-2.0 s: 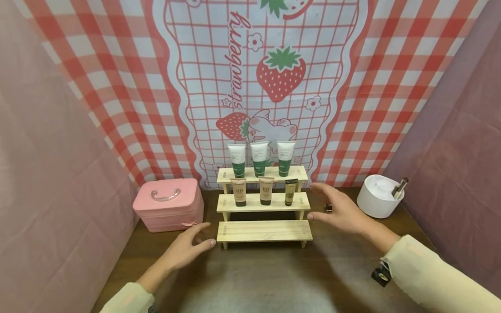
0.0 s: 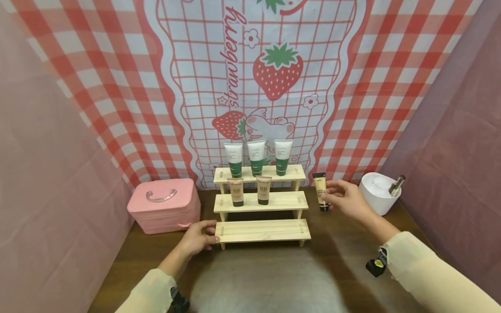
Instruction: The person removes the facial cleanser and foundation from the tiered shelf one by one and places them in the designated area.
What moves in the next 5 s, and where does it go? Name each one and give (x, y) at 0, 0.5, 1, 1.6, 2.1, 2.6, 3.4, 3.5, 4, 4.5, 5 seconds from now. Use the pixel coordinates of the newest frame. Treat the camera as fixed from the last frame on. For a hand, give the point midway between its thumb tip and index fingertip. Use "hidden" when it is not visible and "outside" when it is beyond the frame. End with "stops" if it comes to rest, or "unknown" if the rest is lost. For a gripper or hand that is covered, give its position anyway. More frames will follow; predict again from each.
slim gold foundation tube with black cap: (321, 191) (328, 220) (325, 227) stops
beige BB cream tube with black cap: (264, 190) (264, 190) (264, 190) (264, 190) (264, 190) (264, 190) (263, 189) (265, 189) (312, 188) (347, 217) (347, 230)
right hand: (321, 190) (329, 219) (326, 227) (328, 223) (304, 182) (269, 185) (266, 188) (267, 187) (312, 182) (346, 212) (346, 223)

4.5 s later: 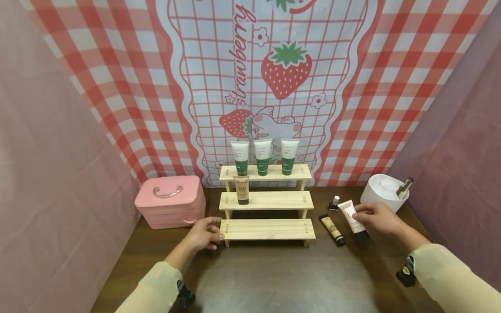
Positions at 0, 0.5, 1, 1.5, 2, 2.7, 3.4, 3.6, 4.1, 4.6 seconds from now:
beige BB cream tube with black cap: (353, 218) (352, 231) stops
beige BB cream tube with black cap: (242, 190) (242, 190) (242, 190) (242, 190) (242, 190) (242, 190) (248, 187) (264, 184) (326, 194) (367, 217)
right hand: (352, 213) (351, 225) (351, 224) (343, 201) (273, 187) (245, 188) (250, 186) (265, 181) (326, 190) (367, 211)

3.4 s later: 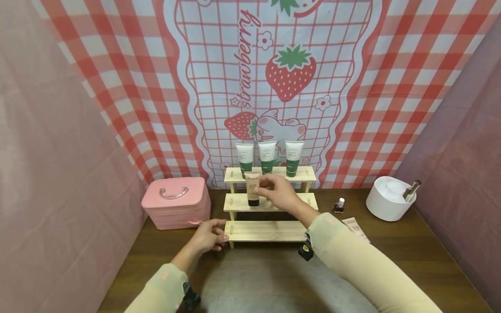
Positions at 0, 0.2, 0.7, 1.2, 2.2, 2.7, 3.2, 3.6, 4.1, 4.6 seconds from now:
beige BB cream tube with black cap: (253, 189) (268, 186) (331, 196) (373, 219) (382, 240) stops
right hand: (255, 187) (269, 183) (331, 192) (372, 214) (383, 234) (383, 233) (358, 193) (315, 163) (295, 159) (295, 158)

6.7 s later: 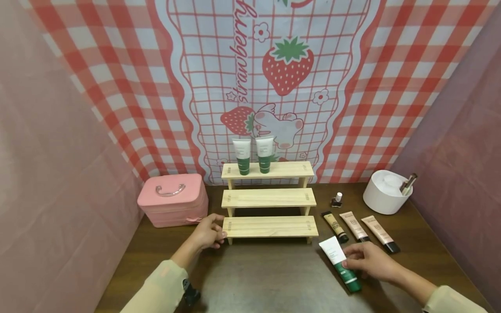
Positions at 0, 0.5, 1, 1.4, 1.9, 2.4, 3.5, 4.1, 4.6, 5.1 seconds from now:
white and green facial cleanser tube: (265, 155) (265, 155) (265, 155) (265, 155) (265, 155) (264, 153) (298, 166) (357, 234) (368, 271) (366, 272)
right hand: (340, 259) (338, 263) (341, 257) (324, 199) (280, 157) (269, 151) (300, 166) (359, 231) (368, 266) (366, 266)

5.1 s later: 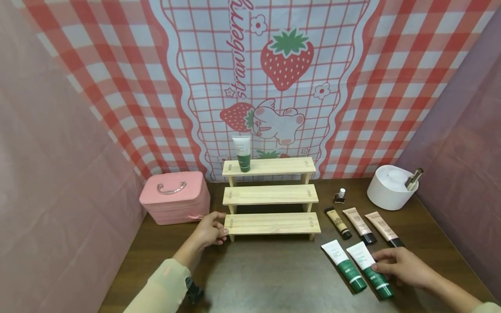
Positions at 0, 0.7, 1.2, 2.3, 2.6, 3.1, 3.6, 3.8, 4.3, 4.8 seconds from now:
white and green facial cleanser tube: (243, 153) (243, 153) (243, 153) (243, 152) (246, 150) (284, 154) (356, 212) (378, 232) (401, 271) (401, 272)
right hand: (370, 264) (367, 249) (302, 174) (245, 152) (247, 150) (285, 156) (359, 210) (381, 230) (404, 265) (402, 267)

